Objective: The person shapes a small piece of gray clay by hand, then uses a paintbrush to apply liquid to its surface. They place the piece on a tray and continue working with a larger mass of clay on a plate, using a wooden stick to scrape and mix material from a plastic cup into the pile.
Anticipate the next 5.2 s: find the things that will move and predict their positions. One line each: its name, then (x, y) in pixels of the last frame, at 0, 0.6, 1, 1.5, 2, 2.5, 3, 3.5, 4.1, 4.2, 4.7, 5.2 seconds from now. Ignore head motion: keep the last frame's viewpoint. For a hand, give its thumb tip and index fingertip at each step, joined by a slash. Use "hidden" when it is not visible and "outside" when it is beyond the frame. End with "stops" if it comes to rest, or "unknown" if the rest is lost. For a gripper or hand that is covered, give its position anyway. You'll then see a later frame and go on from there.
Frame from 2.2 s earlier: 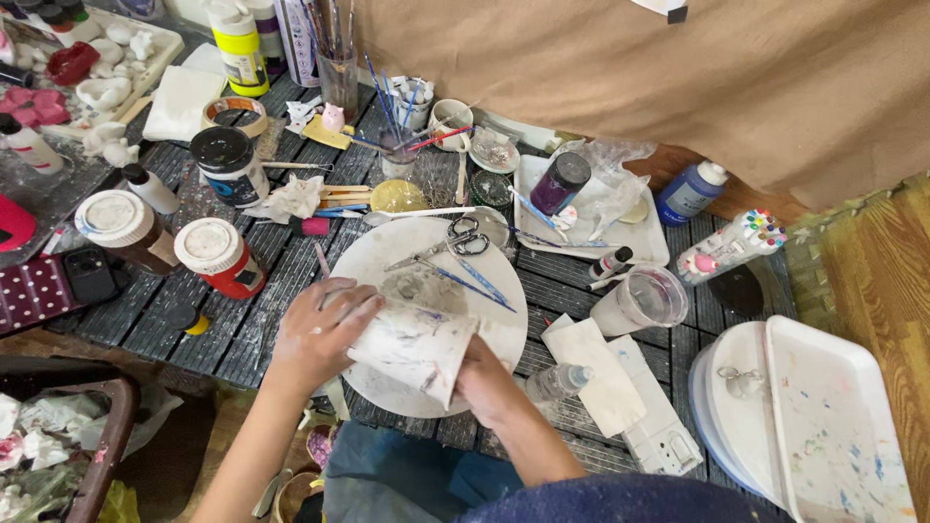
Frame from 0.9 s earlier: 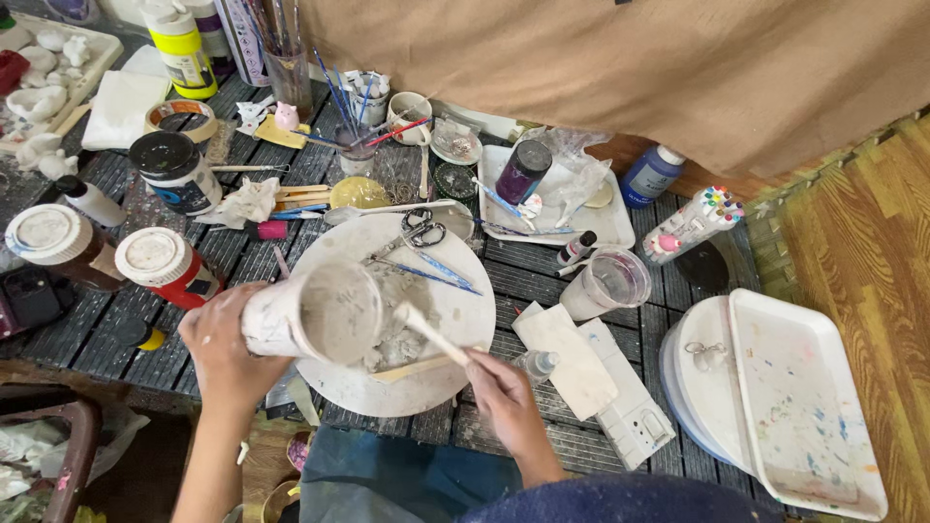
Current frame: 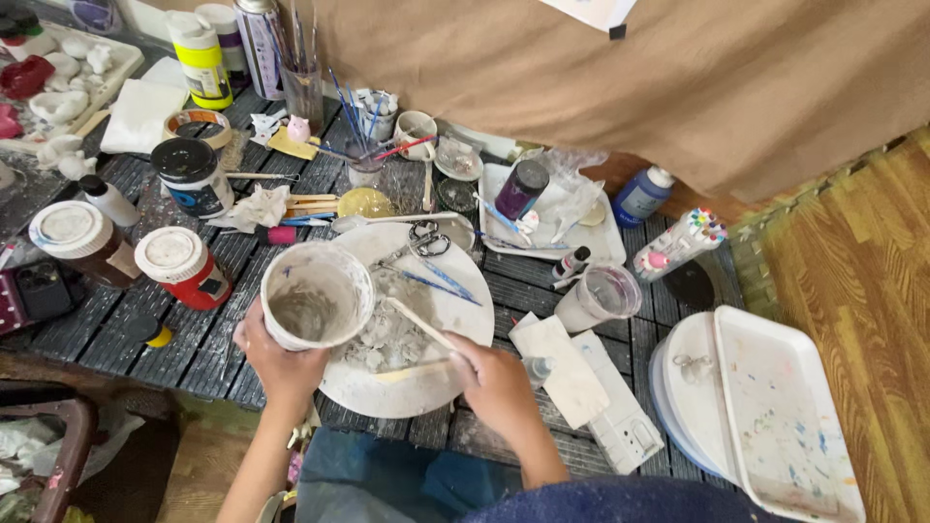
clay-smeared plastic cup: (315, 298) (337, 346) (349, 372) (356, 357) (358, 357) (362, 366) (360, 362) (358, 368) (356, 358) (358, 363) (348, 341) (247, 285)
clay-coated wooden stick: (423, 325) (475, 330) (410, 387) hidden hidden hidden hidden hidden hidden hidden (415, 355) (437, 320)
left hand: (334, 329)/(270, 290) (330, 340)/(288, 306) (346, 358)/(307, 313) (347, 351)/(322, 305) (346, 349)/(331, 306) (348, 347)/(330, 304) (347, 345)/(333, 306) (349, 346)/(331, 308) (352, 345)/(333, 306) (352, 346)/(334, 307) (346, 349)/(290, 305) (322, 340)/(259, 313)
right hand: (456, 360)/(442, 332) (499, 364)/(484, 349) (462, 405)/(457, 379) (388, 361)/(387, 349) (368, 380)/(351, 352) (433, 376)/(413, 339) (413, 393)/(409, 388) (414, 382)/(401, 358) (373, 387)/(359, 368) (368, 380)/(357, 359) (465, 377)/(445, 361) (460, 353)/(457, 329)

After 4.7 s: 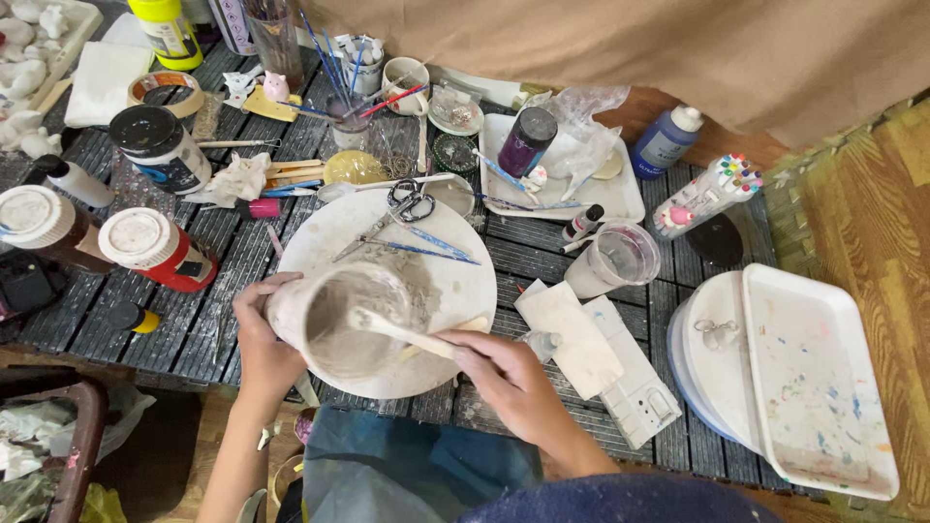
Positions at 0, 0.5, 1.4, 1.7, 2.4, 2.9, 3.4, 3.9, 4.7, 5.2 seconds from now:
clay-smeared plastic cup: (339, 320) (227, 264) (286, 249) (298, 244) (301, 349) (337, 337) (335, 341) (322, 353) (286, 339) (287, 346)
clay-coated wooden stick: (405, 336) (431, 297) (397, 300) (476, 269) (450, 340) (360, 370) hidden hidden (333, 368) (348, 371)
left hand: (338, 328)/(273, 285) (312, 319)/(244, 292) (335, 309)/(284, 278) (335, 312)/(270, 279) (199, 300)/(277, 267) (241, 287)/(308, 271) (250, 288)/(301, 277) (219, 282)/(291, 263) (204, 265)/(272, 259) (171, 291)/(284, 260)
right hand: (460, 358)/(439, 341) (457, 330)/(452, 305) (422, 320)/(424, 312) (492, 293)/(485, 285) (482, 355)/(471, 350) (423, 398)/(407, 365) (378, 343)/(374, 325) (353, 395)/(327, 355) (365, 374)/(357, 357) (377, 379)/(374, 363)

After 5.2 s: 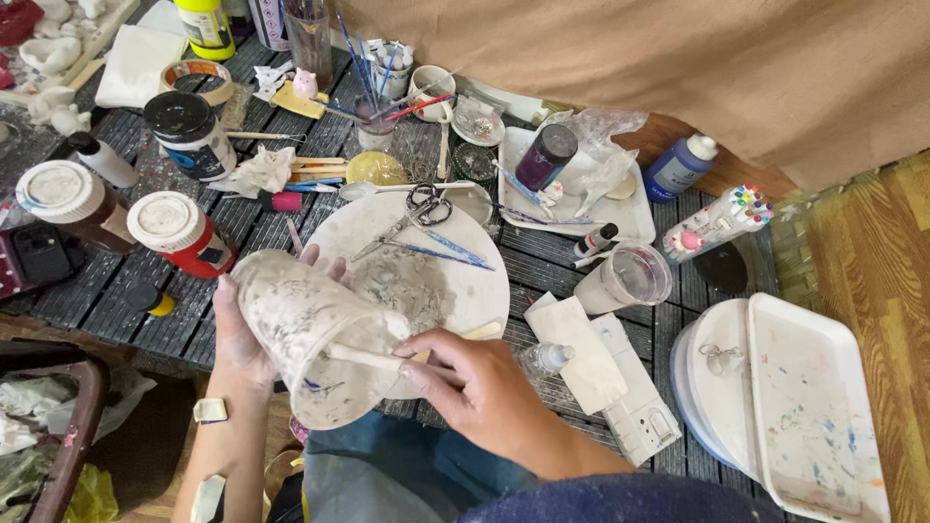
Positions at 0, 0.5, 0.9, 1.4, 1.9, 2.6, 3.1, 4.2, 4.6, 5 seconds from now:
clay-smeared plastic cup: (315, 336) (327, 319) (340, 307) (340, 319) (313, 303) (325, 310) (334, 302) (343, 322) (357, 319) (357, 305)
clay-coated wooden stick: (381, 360) hidden hidden hidden (373, 337) hidden hidden (442, 329) (451, 321) (431, 286)
left hand: (217, 272)/(317, 253) (253, 246)/(307, 247) (276, 242)/(313, 241) (285, 245)/(309, 243) (231, 225)/(294, 229) (266, 250)/(327, 248) (269, 243)/(320, 240) (270, 261)/(343, 259) (290, 264)/(350, 256) (287, 258)/(346, 256)
right hand: (408, 370)/(405, 354) (387, 356)/(377, 331) (354, 330)/(338, 302) (396, 362)/(373, 338) (400, 348)/(392, 333) (379, 354)/(369, 325) (356, 341)/(352, 326) (460, 358)/(449, 372) (399, 356)/(415, 319) (408, 321)/(414, 300)

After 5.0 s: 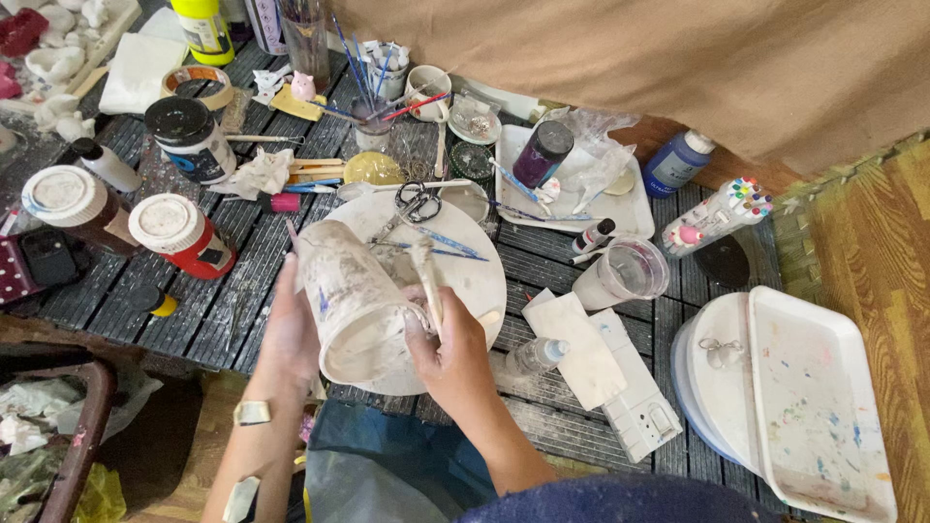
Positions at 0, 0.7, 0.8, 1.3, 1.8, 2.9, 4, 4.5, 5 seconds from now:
clay-smeared plastic cup: (356, 304) (344, 325) (346, 323) (351, 333) (346, 335) (352, 360) (350, 368) (356, 365) (367, 365)
clay-coated wooden stick: (429, 283) (377, 294) (376, 291) (376, 289) (415, 282) (400, 329) (407, 326) (418, 318) (466, 312)
left hand: (286, 257)/(345, 254) (283, 248)/(342, 250) (289, 252)/(342, 251) (290, 264)/(340, 260) (270, 285)/(328, 274) (289, 285)/(348, 281) (295, 290)/(338, 287) (292, 292)/(334, 296) (297, 288)/(337, 286)
right hand: (407, 318)/(413, 298) (387, 322)/(388, 291) (387, 318)/(388, 286) (396, 317)/(399, 289) (397, 313)/(418, 301) (392, 340)/(417, 332) (389, 338)/(407, 315) (395, 327)/(412, 313) (457, 324)/(450, 301)

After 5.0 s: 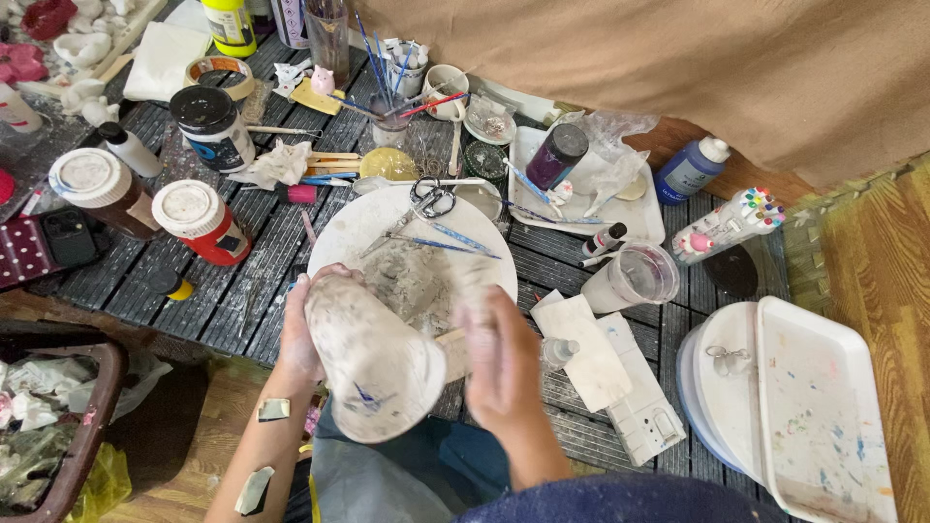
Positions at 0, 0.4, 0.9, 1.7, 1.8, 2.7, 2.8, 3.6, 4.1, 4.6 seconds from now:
clay-smeared plastic cup: (372, 356) (374, 341) (370, 346) (379, 339) (381, 335) (344, 302) (343, 303) (342, 293) (344, 305) (336, 335)
clay-coated wooden stick: (477, 305) (450, 386) (434, 377) (408, 362) (416, 363) (447, 307) (437, 312) (453, 303) (449, 321) (459, 338)
left hand: (305, 276)/(345, 276) (305, 268)/(347, 266) (317, 264)/(362, 269) (316, 261)/(355, 261) (313, 261)/(354, 262) (258, 273)/(310, 255) (258, 272)/(310, 255) (258, 271)/(302, 253) (260, 277)/(306, 260) (260, 266)/(312, 261)
right hand: (467, 317)/(460, 294) (489, 416)/(484, 384) (383, 371)/(358, 330) (414, 374)/(413, 356) (436, 381)/(431, 366) (462, 339)/(465, 326) (447, 342)/(452, 332) (466, 333)/(460, 327) (464, 345)/(457, 336) (468, 369)/(470, 350)

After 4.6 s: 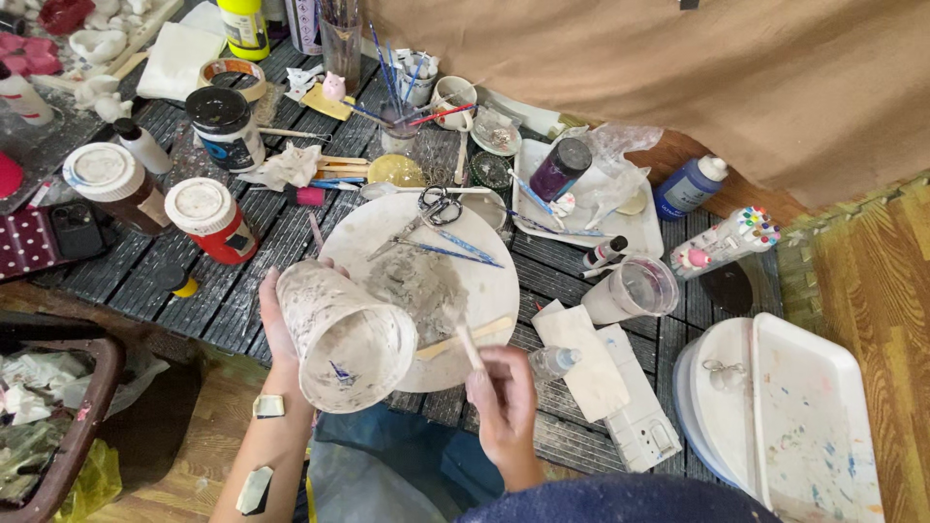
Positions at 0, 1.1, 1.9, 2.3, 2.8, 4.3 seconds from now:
clay-smeared plastic cup: (343, 336) (323, 317) (341, 319) (345, 322) (340, 329) (342, 292)
clay-coated wooden stick: (466, 341) (468, 327) (435, 308) (439, 327) hidden (469, 305)
left hand: (272, 265)/(322, 262) (243, 255)/(306, 254) (262, 258)/(319, 252) (261, 264)/(315, 257) (255, 273)/(315, 263) (298, 265)/(343, 253)
right hand: (475, 373)/(477, 354) (483, 359)/(483, 334) (463, 335)/(447, 304) (453, 351)/(446, 330) (480, 356)/(476, 331) (477, 332)/(468, 325)

